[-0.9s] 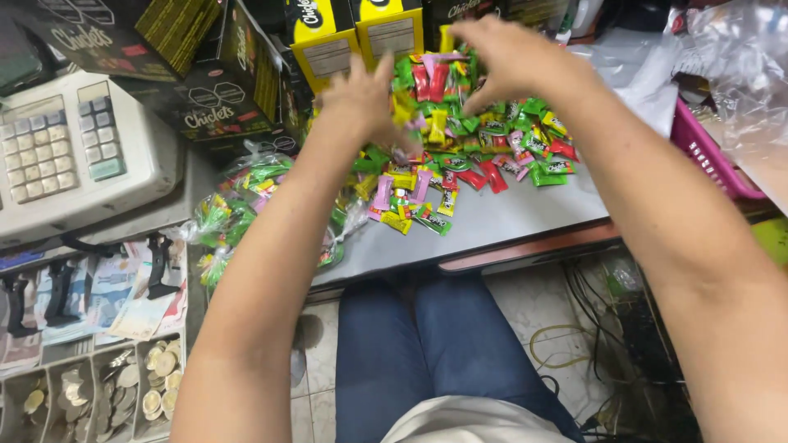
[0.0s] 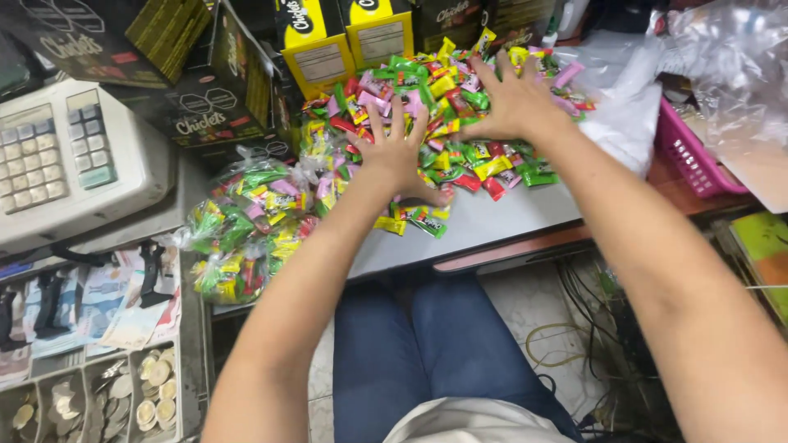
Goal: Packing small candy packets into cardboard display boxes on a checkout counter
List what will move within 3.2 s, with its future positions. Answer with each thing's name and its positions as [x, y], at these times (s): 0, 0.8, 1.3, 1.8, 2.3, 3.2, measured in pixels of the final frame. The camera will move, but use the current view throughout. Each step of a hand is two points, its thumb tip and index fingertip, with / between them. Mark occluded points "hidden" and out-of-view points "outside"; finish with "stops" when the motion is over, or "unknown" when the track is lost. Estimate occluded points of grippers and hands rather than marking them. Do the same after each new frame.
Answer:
pile of loose colorful candy packets: [437, 129] [441, 123] [438, 126] [444, 107] [436, 114] [438, 121]
left hand: [453, 196]/[427, 101] [438, 161]/[428, 104] [486, 184]/[468, 117] [479, 164]/[430, 90] [478, 156]/[416, 93] [476, 157]/[433, 100]
right hand: [455, 139]/[473, 56] [457, 140]/[460, 65] [464, 101]/[493, 12] [462, 123]/[501, 44] [428, 101]/[434, 47] [537, 107]/[544, 84]

